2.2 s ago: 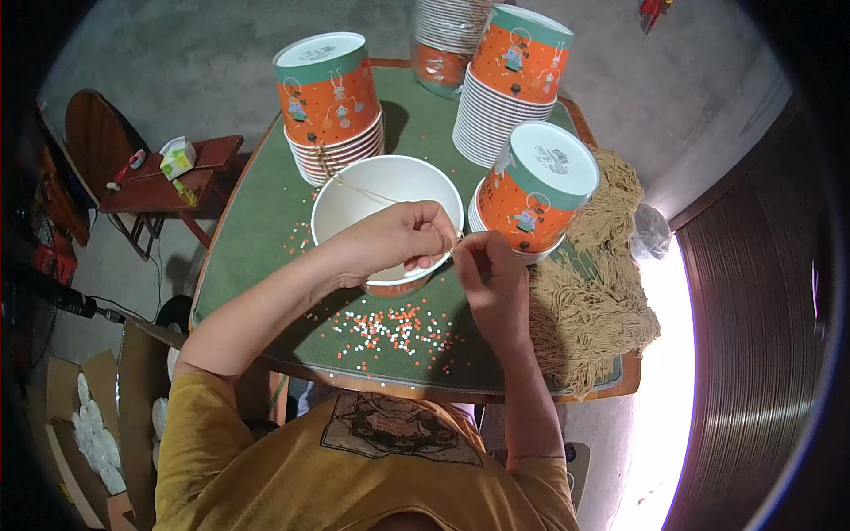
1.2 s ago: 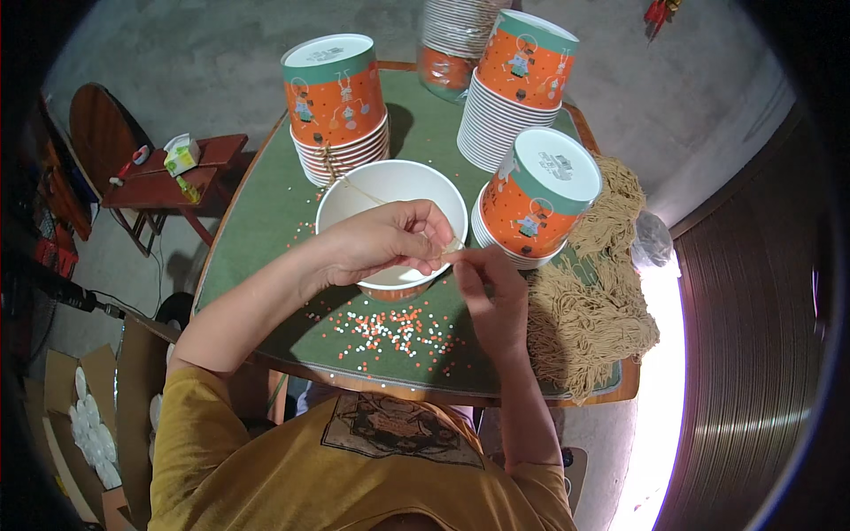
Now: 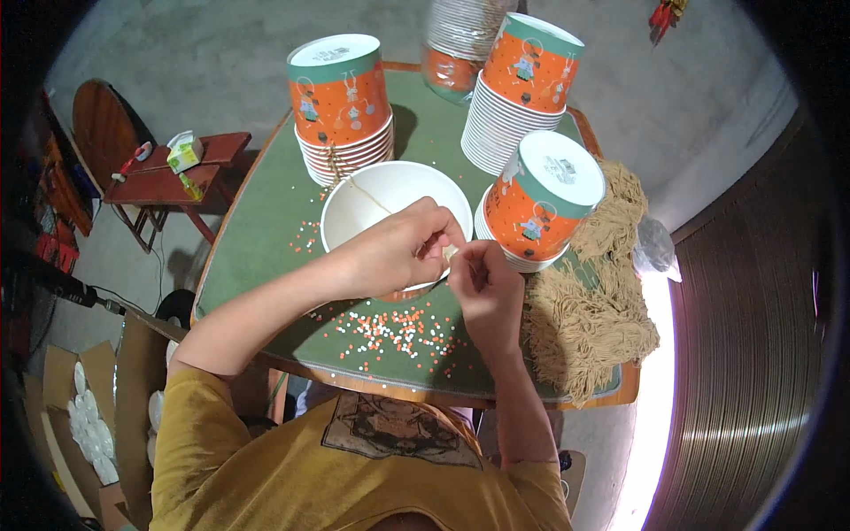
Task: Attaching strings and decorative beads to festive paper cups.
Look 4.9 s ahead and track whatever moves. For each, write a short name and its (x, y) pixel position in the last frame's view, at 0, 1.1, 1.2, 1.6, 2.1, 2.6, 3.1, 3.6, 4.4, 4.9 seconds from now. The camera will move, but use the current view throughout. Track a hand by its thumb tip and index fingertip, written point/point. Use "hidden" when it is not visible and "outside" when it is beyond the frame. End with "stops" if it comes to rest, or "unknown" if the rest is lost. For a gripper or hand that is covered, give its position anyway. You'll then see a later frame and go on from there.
left hand: (441, 262)/(454, 245) (438, 258)/(434, 253) (440, 260)/(437, 256) (448, 258)/(449, 245) (448, 254)/(452, 228) (446, 259)/(451, 232) (444, 254)/(449, 229) (444, 255)/(448, 230) (439, 259)/(436, 250) (429, 255)/(425, 248)
right hand: (450, 264)/(458, 258) (448, 270)/(457, 264) (449, 269)/(457, 265) (455, 264)/(464, 263) (460, 267)/(470, 256) (457, 264)/(465, 263) (460, 262)/(465, 255) (459, 262)/(464, 256) (459, 273)/(464, 270) (436, 303)/(445, 299)

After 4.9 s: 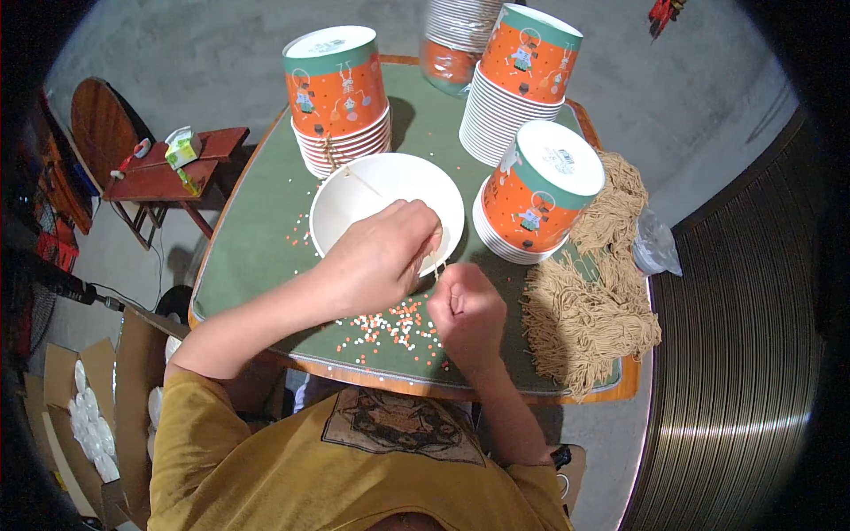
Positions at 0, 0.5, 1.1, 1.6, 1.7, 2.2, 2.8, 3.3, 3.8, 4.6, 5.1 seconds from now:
orange festive paper cup: (386, 210) (381, 228) (381, 226) (383, 224) (384, 224) (395, 207) (423, 202) (419, 181) (319, 54) (336, 40) (337, 59)
tan twine string: (379, 196) (405, 245) (405, 243) (411, 241) (410, 239) (416, 230) (440, 238) (467, 203) (451, 138) (404, 84) (404, 106)
left hand: (426, 246)/(422, 239) (386, 309)/(383, 299) (395, 294)/(414, 299) (400, 295)/(412, 303) (402, 295)/(414, 303) (374, 263)/(383, 266) (372, 249)/(381, 258) (353, 225)/(363, 234) (301, 148)/(251, 66) (301, 37)/(291, 19) (310, 60)/(287, 42)
right hand: (433, 295)/(443, 291) (407, 322)/(412, 314) (398, 336)/(397, 317) (410, 329)/(405, 315) (410, 329)/(403, 317) (389, 338)/(381, 319) (383, 333)/(373, 313) (446, 252)/(449, 222) (434, 58)/(420, 64) (397, 27)/(397, 35) (397, 45)/(392, 57)

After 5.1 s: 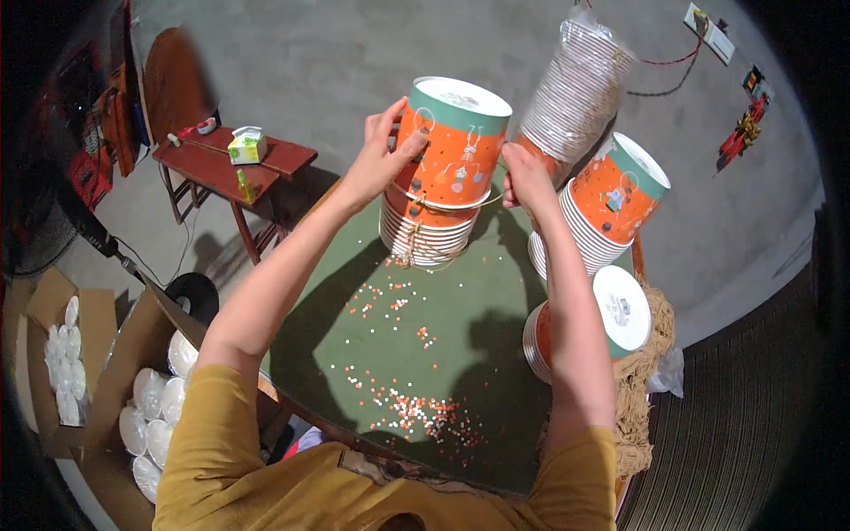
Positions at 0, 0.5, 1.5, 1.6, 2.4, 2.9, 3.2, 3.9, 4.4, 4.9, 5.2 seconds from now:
orange festive paper cup: (450, 143) (446, 160) stops
orange festive paper cup: (611, 319) (611, 319) (589, 309) (585, 306) (641, 294) (682, 329) (463, 351) (463, 346) (427, 326) (450, 319) (456, 328)
stack of orange paper cups: (541, 340) (541, 340) (557, 328) (553, 326) (561, 334) (572, 318) stops
tan twine string: (489, 202) (467, 236) (424, 265) (424, 265) hidden hidden hidden hidden hidden hidden hidden
tan twine string: hidden hidden hidden hidden hidden hidden hidden (585, 415) (444, 367) (468, 367) (474, 406)
left hand: (426, 136)/(402, 100) (421, 167)/(396, 123) (529, 310)/(522, 284) (514, 300)/(516, 282) (543, 302)/(536, 266) (577, 367)/(606, 356) (436, 361)/(439, 349) (443, 382)/(460, 368) (415, 350)/(446, 321) (457, 378)/(453, 366) (444, 405)/(439, 397)
right hand: (506, 145)/(496, 152) (497, 166)/(488, 165) (606, 300)/(613, 294) (615, 295)/(620, 290) (686, 275)/(691, 273) (732, 360)/(726, 351) (597, 402)/(598, 398) (573, 401)/(575, 397) (457, 367)/(465, 362) (475, 370)/(482, 366) (489, 415)/(495, 408)

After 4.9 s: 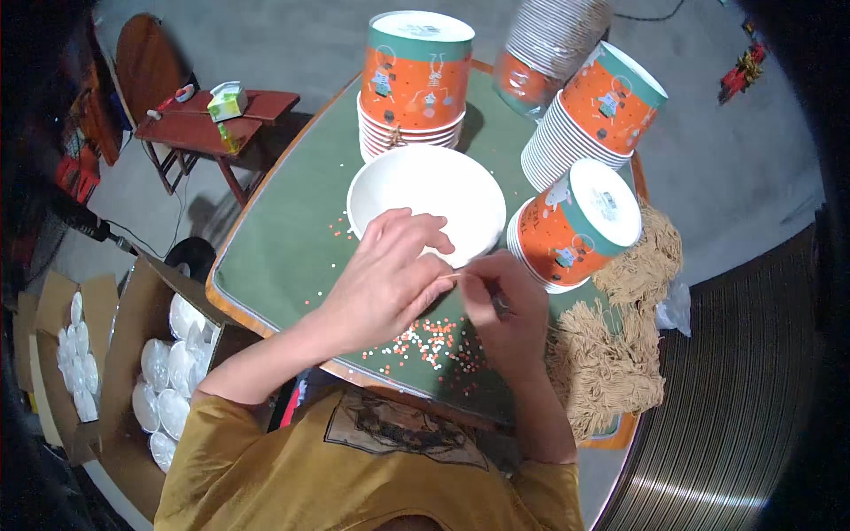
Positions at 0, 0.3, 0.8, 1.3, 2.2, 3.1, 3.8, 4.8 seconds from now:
orange festive paper cup: (426, 208) (431, 221) (432, 219) (423, 213) (416, 209) (418, 204) (416, 200) (410, 196)
tan twine string: (458, 275) (470, 323) (526, 328) (476, 281) (529, 327) (475, 316) (472, 323) (526, 328)
left hand: (447, 288)/(441, 274) (437, 323)/(430, 312) (436, 333)/(431, 319) (422, 267)/(454, 241) (418, 263)/(447, 236) (441, 295)/(459, 260) (445, 284)/(451, 255) (439, 268)/(428, 260)
right hand: (466, 277)/(474, 274) (488, 334)/(494, 325) (457, 334)/(460, 322) (475, 287)/(481, 283) (461, 268)/(470, 264) (477, 262)/(479, 262) (482, 264)/(479, 256) (457, 271)/(458, 272)

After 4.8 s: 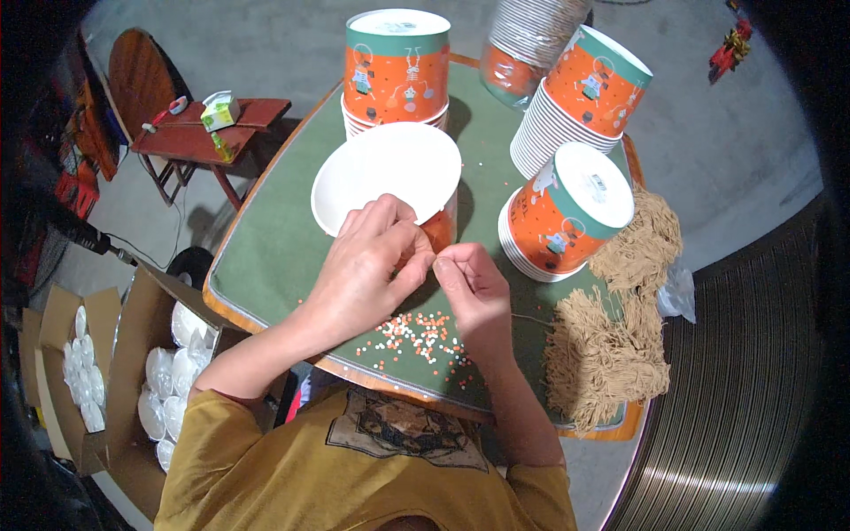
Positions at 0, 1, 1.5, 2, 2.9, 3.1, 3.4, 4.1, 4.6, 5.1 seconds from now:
orange festive paper cup: (389, 189) (388, 193) (391, 199) (408, 200) stops
tan twine string: (515, 316) (511, 315) (517, 316) (474, 234) (498, 226) (492, 222) (490, 213) (484, 218) (481, 220) (481, 227)
left hand: (422, 259)/(411, 252) (402, 248)/(425, 218) (437, 237)/(434, 238) (456, 210)/(453, 205) (482, 225)/(481, 229) (480, 223)/(475, 234) (482, 218)/(474, 232) (472, 224)/(478, 214) (468, 227)/(482, 203) (465, 226)/(469, 216)
right hand: (442, 262)/(443, 262) (435, 242)/(452, 230) (444, 253)/(458, 247) (462, 233)/(468, 230) (514, 185)/(500, 182) (509, 210)/(503, 210) (476, 236)/(482, 238) (495, 222)/(498, 212) (472, 225)/(483, 218) (475, 230)/(485, 229)

